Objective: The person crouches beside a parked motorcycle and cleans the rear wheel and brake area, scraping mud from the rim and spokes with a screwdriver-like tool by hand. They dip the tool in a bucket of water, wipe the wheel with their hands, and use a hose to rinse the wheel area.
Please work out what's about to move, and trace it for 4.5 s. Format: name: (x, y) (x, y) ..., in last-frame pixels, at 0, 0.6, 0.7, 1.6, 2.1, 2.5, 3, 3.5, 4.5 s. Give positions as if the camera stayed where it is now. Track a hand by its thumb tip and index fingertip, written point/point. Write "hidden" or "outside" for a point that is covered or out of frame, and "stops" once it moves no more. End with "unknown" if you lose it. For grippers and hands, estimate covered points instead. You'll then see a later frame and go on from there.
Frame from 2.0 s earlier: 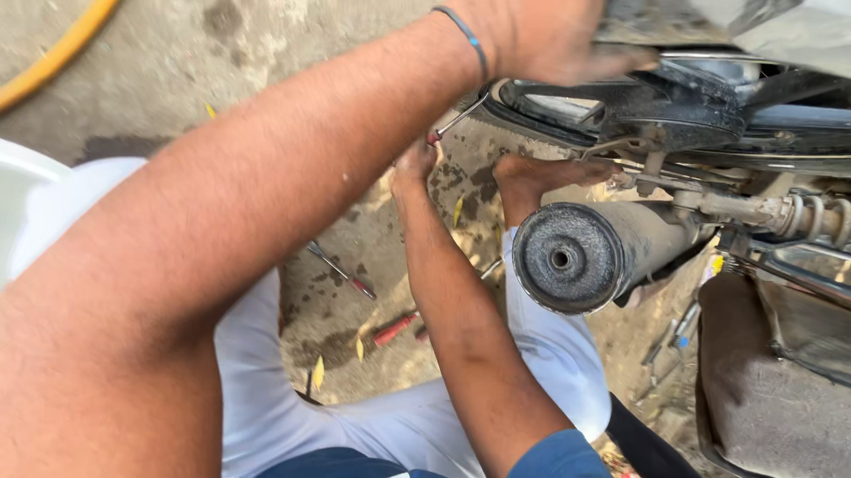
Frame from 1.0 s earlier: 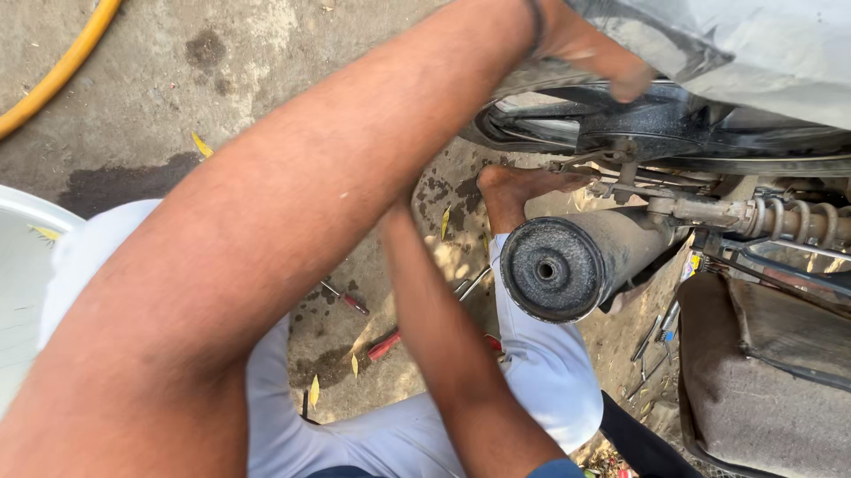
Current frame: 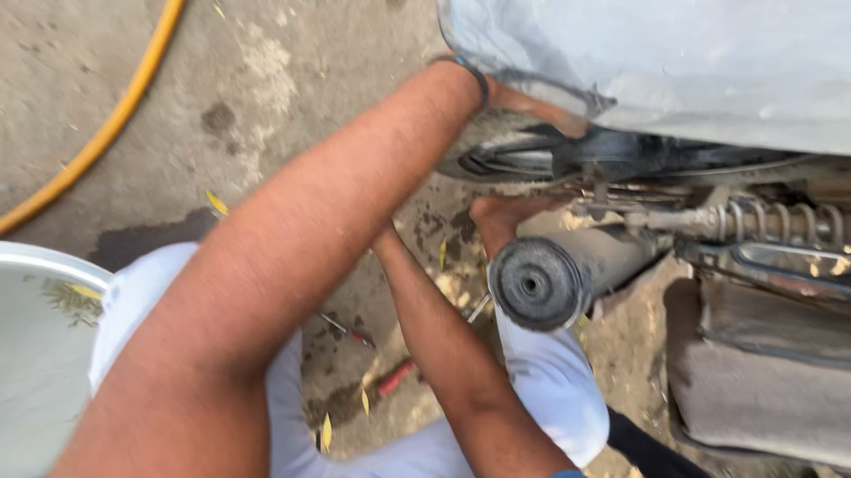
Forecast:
red-handled flat screwdriver: (469, 184) (543, 223) (542, 207) (648, 201) (628, 193) (629, 202) (627, 184) (625, 186) (713, 204)
motorcycle rear wheel: (612, 149) (630, 150) (614, 144) (627, 137) (637, 132) (636, 136) (637, 132) (628, 124) (627, 126)
left hand: (588, 134)/(590, 101) (501, 137)/(499, 69) (494, 134)/(486, 76) (489, 110)/(469, 52) (533, 97)/(521, 37) (527, 103)/(522, 14) (529, 90)/outside outside/(457, 14) (489, 3)/(486, 5)
right hand: (338, 167)/(340, 157) (525, 249)/(546, 225) (527, 230)/(543, 207) (597, 198)/(606, 190) (587, 209)/(599, 197) (584, 212)/(596, 197) (592, 189)/(598, 172) (586, 197)/(591, 180) (617, 212)/(654, 190)

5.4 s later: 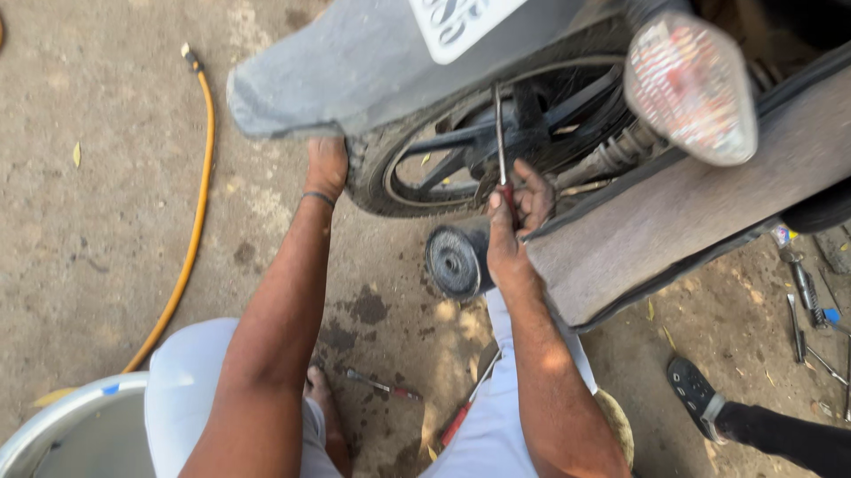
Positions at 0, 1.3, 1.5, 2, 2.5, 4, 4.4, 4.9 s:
red-handled flat screwdriver: (503, 162) (350, 197) stops
motorcycle rear wheel: (505, 139) (493, 136) (498, 139) (500, 141) (494, 142) (500, 138) (481, 140) (503, 139)
left hand: (339, 114)/(354, 125) (397, 158)/(356, 113) (400, 168)/(352, 108) (394, 170)/(363, 122) (386, 194)/(338, 146) (392, 179)/(367, 148) (401, 181)/(346, 150) (389, 197)/(343, 170)
right hand: (494, 197)/(517, 169) (381, 152)/(381, 127) (373, 152)/(377, 129) (354, 153)/(361, 131) (347, 164)/(351, 141) (343, 185)/(358, 165) (325, 243)/(340, 242) (375, 324)/(395, 325)

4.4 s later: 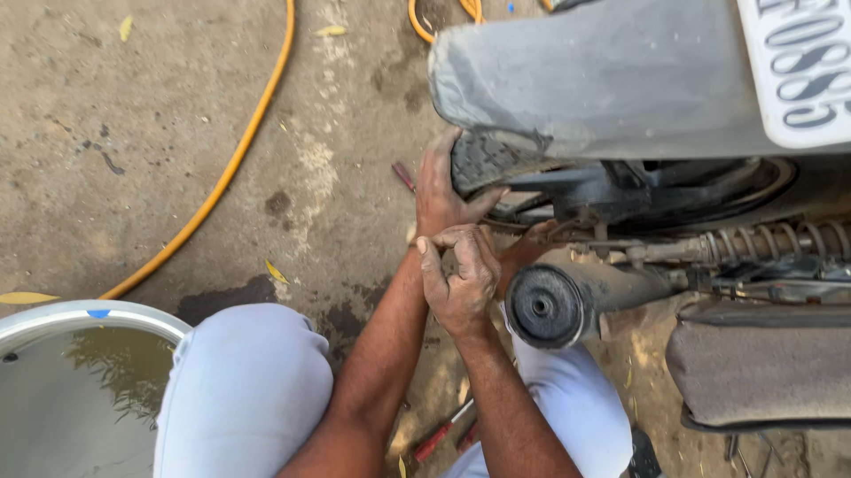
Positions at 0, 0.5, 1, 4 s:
motorcycle rear wheel: (618, 190) (606, 187) (617, 194) (551, 196)
left hand: (507, 197)/(462, 143) (465, 201)/(429, 156) (520, 172)/(470, 101) (512, 202)/(510, 134)
right hand: (422, 240)/(438, 244) (443, 343)/(462, 350) (443, 343)/(461, 348) (387, 262)/(389, 267)

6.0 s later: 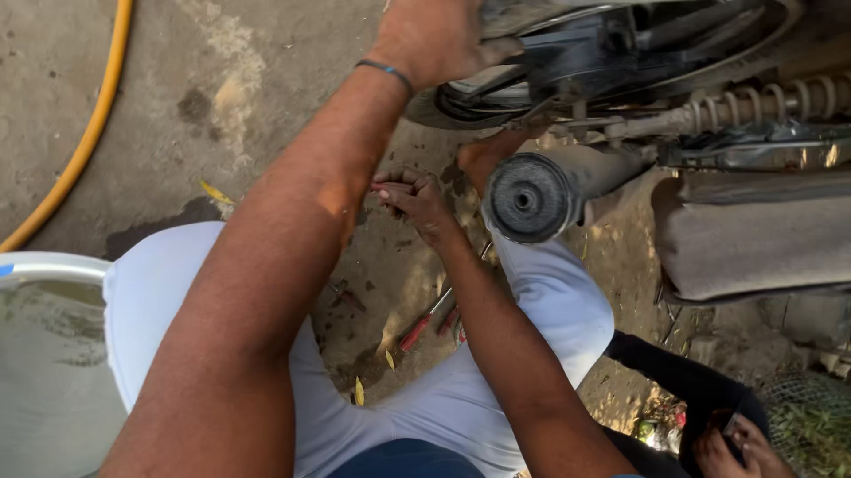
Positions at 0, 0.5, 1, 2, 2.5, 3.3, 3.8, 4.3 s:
red-handled flat screwdriver: (378, 187) (481, 130) (476, 104) (456, 120) (462, 128) (407, 133) (403, 119) (399, 104)
motorcycle rear wheel: (592, 60) (588, 59) (584, 64) (593, 58) (573, 61) (588, 60) (570, 67) (562, 60)
left hand: (498, 58)/(475, 3) (461, 68)/outside (475, 66)/(449, 5) (487, 48)/outside (459, 53)/outside (536, 38)/outside (518, 45)/outside (508, 46)/outside
right hand: (381, 188)/(380, 175) (517, 124)/(493, 123) (494, 85)/(477, 92) (476, 157)/(466, 128) (470, 151)/(471, 159) (395, 119)/(383, 141) (354, 125)/(347, 126) (352, 119)/(338, 118)

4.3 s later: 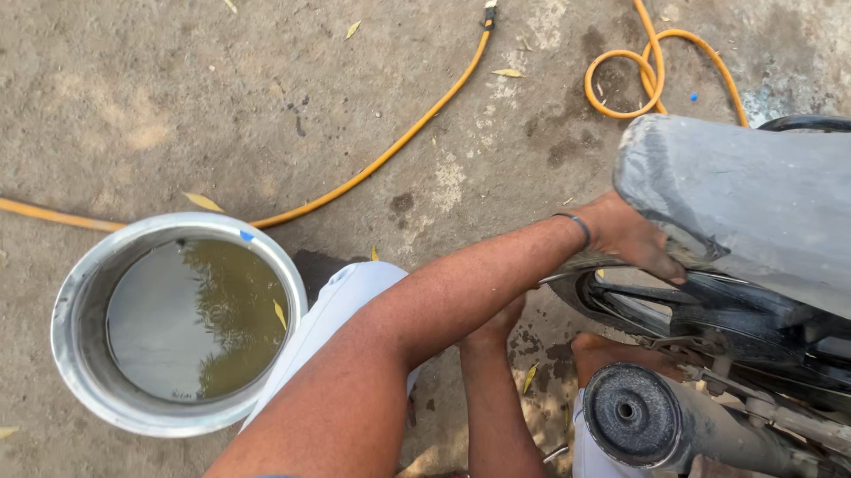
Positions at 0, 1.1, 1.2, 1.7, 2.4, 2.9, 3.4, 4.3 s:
red-handled flat screwdriver: (552, 278) (551, 331) (580, 359) (725, 344) (574, 353) (623, 338) (619, 309) (601, 315)
motorcycle rear wheel: (731, 319) (756, 325) (782, 343) (782, 337) (767, 331) (761, 329) (760, 328) (769, 328)
left hand: (677, 282)/(696, 248) (646, 279)/(649, 234) (650, 281)/(668, 238) (687, 278)/(689, 244) (634, 271)/(643, 224) (666, 279)/(654, 244) (652, 279)/(647, 230) (673, 275)/(657, 229)
right hand: (507, 269)/(496, 262) (532, 353)/(546, 348) (565, 388)/(585, 374) (700, 355)/(727, 364) (577, 359)/(575, 356) (663, 345)/(649, 334) (645, 305)/(626, 304) (596, 339)/(604, 352)

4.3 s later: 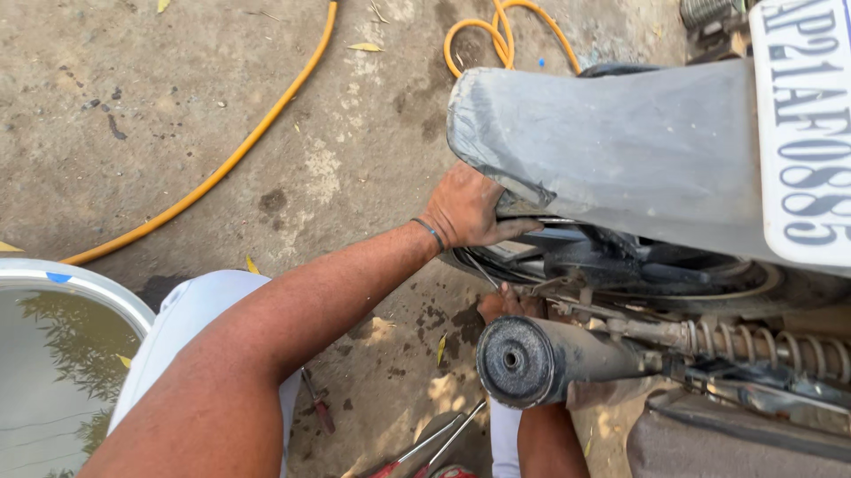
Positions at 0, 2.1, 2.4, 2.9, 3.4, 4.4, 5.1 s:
red-handled flat screwdriver: (488, 276) (439, 273) (431, 260) (436, 248) (461, 265) (559, 328) (444, 327)
right hand: (487, 300)/(496, 309) (421, 257)/(406, 282) (387, 256)/(377, 253) (394, 245)/(380, 246) (259, 236)/(266, 241) (544, 342)/(563, 336) (451, 332)/(456, 330)

